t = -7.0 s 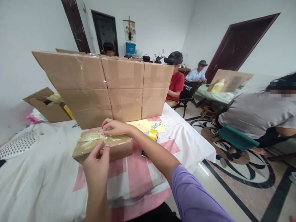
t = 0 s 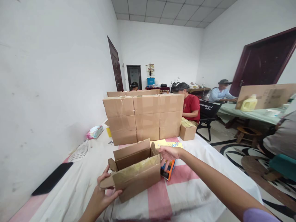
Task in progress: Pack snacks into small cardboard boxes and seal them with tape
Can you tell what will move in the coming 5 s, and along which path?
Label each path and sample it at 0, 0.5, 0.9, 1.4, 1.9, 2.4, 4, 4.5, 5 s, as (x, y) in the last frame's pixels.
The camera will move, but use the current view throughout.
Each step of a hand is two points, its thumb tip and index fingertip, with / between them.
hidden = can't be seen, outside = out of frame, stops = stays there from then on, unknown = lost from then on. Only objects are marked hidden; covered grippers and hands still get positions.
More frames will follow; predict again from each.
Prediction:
small cardboard box with flaps: (136, 171) (136, 168) (137, 166) (138, 162) (134, 163) (133, 151) (137, 151) stops
white and pink soft packet: (95, 132) (95, 132) (95, 132) (95, 132) (95, 132) (95, 132) (104, 130) (135, 146) (138, 149)
left hand: (118, 186)/(110, 176) (120, 185)/(112, 174) (119, 184)/(111, 174) (114, 173)/(117, 163) (118, 179)/(116, 161) (119, 171)/(117, 156) (100, 136)/(96, 130) (129, 154)/(134, 138) (133, 154)/(136, 145)
right hand: (158, 153)/(155, 157) (154, 151)/(153, 142) (150, 151)/(152, 152) (155, 146)/(154, 143) (156, 167)/(148, 162) (150, 157)/(145, 151) unknown

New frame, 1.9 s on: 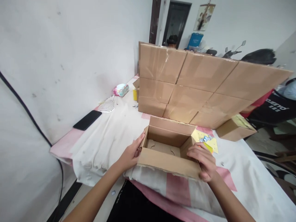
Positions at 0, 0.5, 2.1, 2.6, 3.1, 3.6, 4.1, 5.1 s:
small cardboard box with flaps: (168, 150) (165, 131) (170, 134) (170, 134) (170, 134) (170, 134) (171, 132) (169, 132)
white and pink soft packet: (121, 90) (121, 90) (136, 91) (171, 128) (169, 129) (169, 131) stops
left hand: (143, 151)/(144, 133) (144, 142)/(144, 127) (131, 99)/(126, 89) (161, 134)/(169, 116) (161, 132)/(166, 123) (163, 127)/(162, 127) (148, 123)/(142, 109) (150, 139)/(151, 120)
right hand: (203, 175)/(187, 157) (185, 148)/(180, 138) unknown

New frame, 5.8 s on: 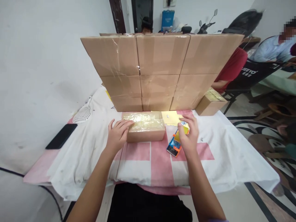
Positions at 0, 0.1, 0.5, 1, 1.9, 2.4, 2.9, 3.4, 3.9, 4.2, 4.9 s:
orange and blue tape dispenser: (177, 142) (177, 142) (178, 141) (179, 143) (178, 148) (179, 145) (180, 147) (178, 150) (178, 152) (177, 153) (178, 148)
left hand: (129, 128)/(135, 124) (133, 130)/(135, 124) (135, 132)/(138, 126) (138, 134)/(140, 123) (175, 156)/(173, 151) (178, 159)/(177, 165) (175, 174)/(173, 178) (174, 182)/(173, 173) (163, 167)/(161, 160) (183, 153)/(177, 130) (177, 153)/(171, 138)
right hand: (179, 124)/(180, 120) (189, 127)/(193, 126) (175, 134)/(176, 133) (176, 135)/(176, 134) (183, 142)/(175, 138) (187, 138)/(174, 138) (187, 135)/(182, 135) (187, 138)/(179, 140) (191, 142)/(178, 145) (192, 145)/(176, 144) (191, 141)/(177, 140)

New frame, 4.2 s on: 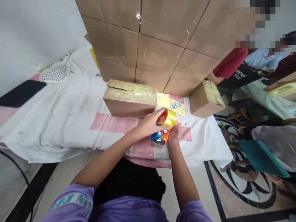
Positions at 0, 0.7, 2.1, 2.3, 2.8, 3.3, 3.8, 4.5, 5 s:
orange and blue tape dispenser: (164, 126) (166, 123) (165, 129) (166, 127) (175, 124) (166, 133) (168, 138) (200, 165) (181, 155)
left hand: (170, 129)/(168, 108) (164, 128)/(160, 115) (150, 145)/(150, 148) (150, 144)/(150, 147) (145, 148)/(145, 152) (145, 152)/(145, 157) (144, 154)/(143, 157) (152, 162)/(149, 164) (152, 160)/(150, 163)
right hand: (180, 122)/(165, 120) (179, 119)/(166, 118) (183, 123)/(170, 120) (185, 123)/(173, 119) (186, 132)/(175, 127) (189, 125)/(181, 122) (201, 132)/(181, 124) (219, 153)/(198, 140) (205, 139)/(192, 134)

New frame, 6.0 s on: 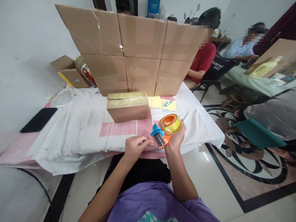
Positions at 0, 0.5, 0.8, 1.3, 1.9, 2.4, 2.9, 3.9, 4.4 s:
orange and blue tape dispenser: (166, 130) (164, 112) (161, 112) stops
strip of clear tape: hidden (121, 126) (123, 123) (126, 125) (110, 97) (116, 100) (115, 103) hidden hidden
left hand: (146, 138)/(146, 142) (122, 125)/(121, 124) (124, 122)/(124, 121) (127, 131)/(126, 126) (108, 103)/(104, 99) (110, 104)/(113, 99) (109, 107)/(112, 105) (109, 108)/(112, 107) (103, 109)/(106, 107)
right hand: (183, 121)/(174, 122) (170, 101)/(166, 107) (165, 105)/(169, 105) (128, 116)/(129, 119) (114, 91)/(116, 93) (115, 94)/(117, 97) (114, 96)/(116, 98) (139, 91)/(143, 97) (139, 126)/(146, 98)

